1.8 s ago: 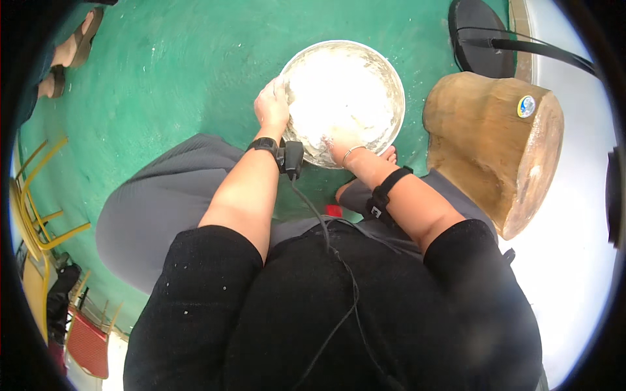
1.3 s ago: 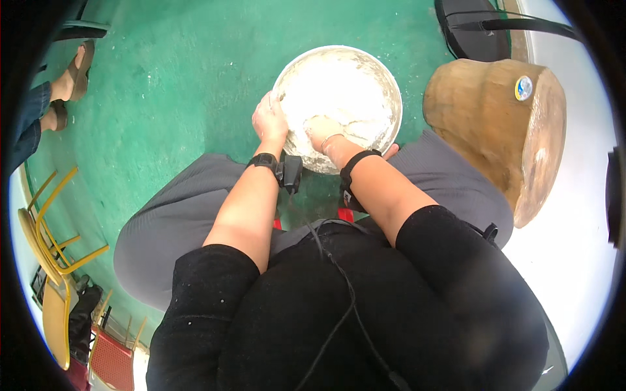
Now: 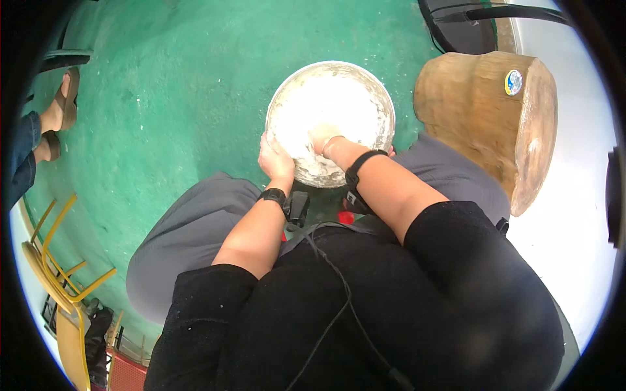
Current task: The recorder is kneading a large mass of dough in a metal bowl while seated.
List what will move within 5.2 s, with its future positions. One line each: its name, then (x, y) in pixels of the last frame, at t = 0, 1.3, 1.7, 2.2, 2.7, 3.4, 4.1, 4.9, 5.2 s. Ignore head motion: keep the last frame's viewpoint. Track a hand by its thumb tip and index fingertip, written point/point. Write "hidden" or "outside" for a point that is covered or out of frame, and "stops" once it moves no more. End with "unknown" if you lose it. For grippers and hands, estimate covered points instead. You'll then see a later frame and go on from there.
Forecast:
round metal mixing bowl: (331, 124) (319, 129) (331, 118) (329, 122) (332, 121) (335, 120) (341, 129) (348, 130) (347, 131)
large mass of white dough: (329, 120) (317, 126) (329, 120) (326, 122) (329, 119) (327, 122) (337, 126) (343, 129) (342, 127)
left hand: (270, 135)/(269, 132) (264, 145)/(259, 139) (274, 130)/(272, 126) (271, 137)/(265, 135) (275, 133)/(271, 129) (277, 129)/(274, 125) (282, 115)/(282, 112) (291, 113)/(289, 112) (291, 111)/(289, 109)
right hand: (312, 140)/(312, 137) (333, 110)/(332, 103) (327, 152)/(326, 139) (326, 154)/(324, 148) (329, 134)/(325, 128) (313, 92)/(307, 81) (340, 130)/(329, 121) (335, 149)/(335, 148) (333, 130)/(333, 126)

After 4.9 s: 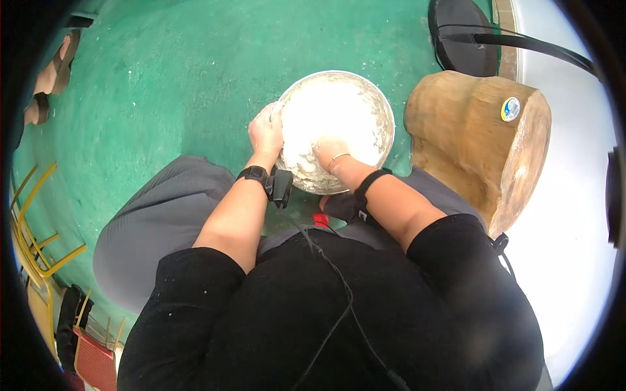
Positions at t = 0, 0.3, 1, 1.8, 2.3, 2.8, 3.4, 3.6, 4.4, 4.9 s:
round metal mixing bowl: (334, 132) (334, 131) (313, 125) (316, 125) (317, 126) (314, 128) (315, 127) (321, 126) (313, 128) (318, 125)
large mass of white dough: (329, 130) (329, 128) (307, 123) (306, 128) (311, 123) (309, 128) (308, 125) (315, 123) (306, 132) (312, 127)
left hand: (279, 107)/(277, 105) (279, 105)/(278, 103) (251, 105)/(250, 99) (258, 103)/(256, 97) (257, 106)/(253, 100) (255, 112)/(254, 106) (256, 105)/(254, 101) (261, 104)/(260, 98) (256, 106)/(257, 102) (259, 99)/(258, 94)
right hand: (318, 149)/(318, 148) (319, 129)/(320, 125) (291, 115)/(296, 106) (321, 145)/(305, 128) (319, 158)/(319, 157) (302, 149)/(301, 148) (331, 140)/(332, 131) (355, 110)/(356, 105) (299, 136)/(291, 129) (336, 176)/(333, 161)

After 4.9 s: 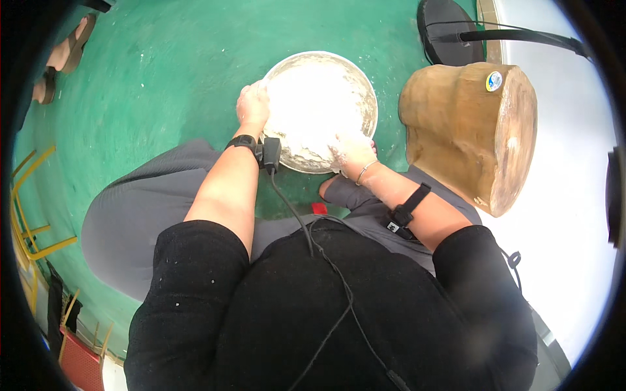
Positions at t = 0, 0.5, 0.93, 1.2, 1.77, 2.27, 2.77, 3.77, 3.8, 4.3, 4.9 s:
left hand: (264, 85)/(263, 82) (262, 89)/(262, 87) (264, 87)/(263, 81) (261, 86)/(255, 80) (264, 83)/(307, 93) (280, 91)/(311, 99) (284, 94)/(285, 92) (261, 105)/(259, 98) (262, 106)/(260, 98) (264, 101)/(257, 96) (262, 106)/(255, 116)
right hand: (336, 160)/(333, 145) (311, 141)/(308, 138) (304, 125)/(305, 122) (321, 138)/(315, 130) (315, 117)/(312, 100) (329, 110)/(326, 93) (326, 105)/(323, 89) (336, 97)/(339, 93) (335, 97)/(339, 93) (311, 144)/(313, 126) (295, 140)/(298, 141)

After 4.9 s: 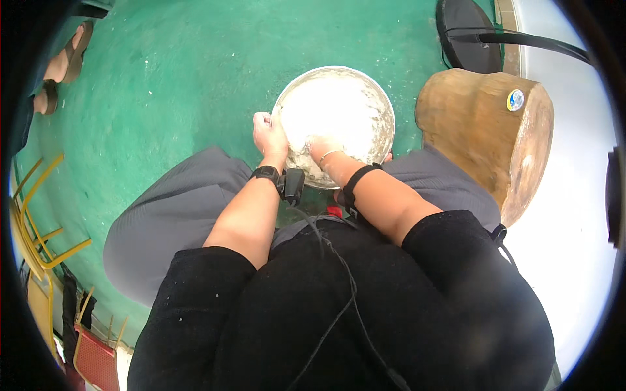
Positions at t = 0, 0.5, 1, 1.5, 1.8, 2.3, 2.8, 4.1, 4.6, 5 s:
round metal mixing bowl: (333, 127) (337, 124) (332, 123) (339, 124) (340, 125) (341, 126) (345, 124) (338, 122) stops
large mass of white dough: (327, 123) (331, 121) (323, 125) (331, 127) (334, 129) (337, 123) (339, 118) (326, 122) (330, 127) (334, 125)
left hand: (278, 111)/(271, 121) (281, 106)/(274, 114) (269, 112)/(269, 112) (284, 102)/(280, 100) (288, 99)/(283, 97) (288, 101)/(283, 102) (292, 99)/(288, 100) (280, 102)/(280, 97) (281, 98)/(279, 92) (281, 97)/(280, 91)
right hand: (312, 144)/(314, 145) (321, 143)/(320, 135) (322, 109)/(316, 95) (327, 112)/(320, 100) (346, 170)/(335, 148) (335, 163)/(331, 158) (328, 128)/(330, 126) (308, 106)/(308, 103) (349, 170)/(336, 147) (337, 166)/(336, 156)

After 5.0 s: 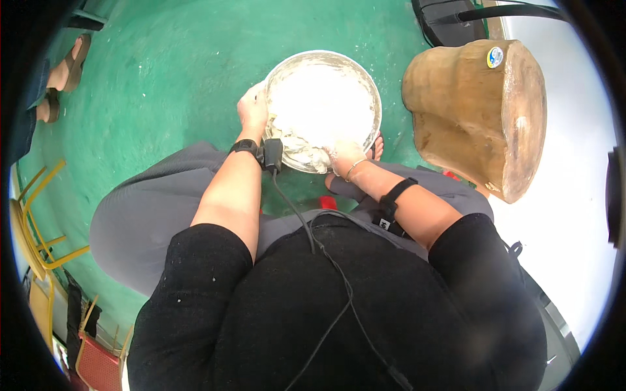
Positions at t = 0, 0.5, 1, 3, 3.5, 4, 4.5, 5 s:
round metal mixing bowl: (322, 111) (321, 114) (315, 114) (320, 114) (307, 113) (325, 123) (307, 104) (316, 110)
large mass of white dough: (318, 113) (318, 115) (313, 110) (313, 111) (301, 120) (319, 129) (303, 104) (311, 106)
left hand: (263, 90)/(263, 84) (262, 93)/(262, 91) (260, 93)/(260, 87) (269, 89)/(268, 89) (248, 112)/(243, 108) (301, 97)/(314, 95) (244, 107)/(243, 105) (271, 122)/(274, 112)
right hand: (325, 154)/(324, 144) (303, 140)/(313, 141) (314, 139)/(306, 128) (293, 112)/(296, 111) (328, 111)/(312, 106) (375, 64)/(312, 70) (330, 119)/(333, 111) (336, 119)/(344, 112)

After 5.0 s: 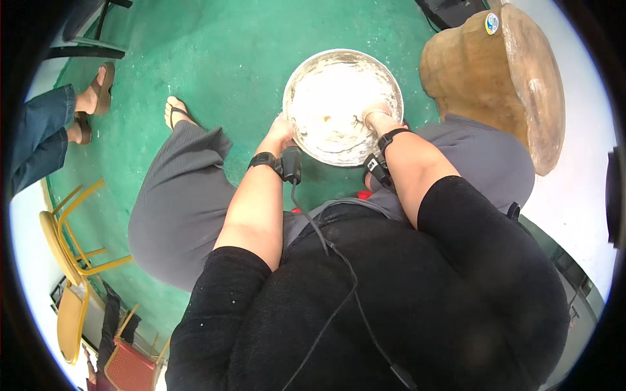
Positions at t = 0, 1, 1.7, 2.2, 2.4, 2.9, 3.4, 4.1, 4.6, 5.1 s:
round metal mixing bowl: (343, 108) (331, 97) (318, 97) (348, 103) (355, 98) (342, 92) (345, 98) (341, 93) (346, 97) (346, 90)
large mass of white dough: (338, 106) (326, 90) (311, 95) (342, 103) (348, 99) (334, 99) (338, 95) (335, 93) (342, 95) (344, 94)
left hand: (301, 122)/(304, 114) (333, 148)/(335, 149) (263, 112)/(259, 105) (312, 136)/(312, 142) (318, 134)/(317, 140) (323, 143)/(328, 149) (325, 152)/(332, 158) (303, 117)/(308, 116) (313, 132)/(311, 131) (316, 126)/(315, 124)
right hand: (365, 116)/(372, 108) (316, 111)/(319, 110) (334, 95)/(330, 92) (374, 101)/(372, 97) (372, 94)/(370, 89) (331, 137)/(329, 122) (318, 110)/(315, 105) (362, 109)/(363, 98) (389, 109)/(390, 101) (368, 113)/(368, 104)

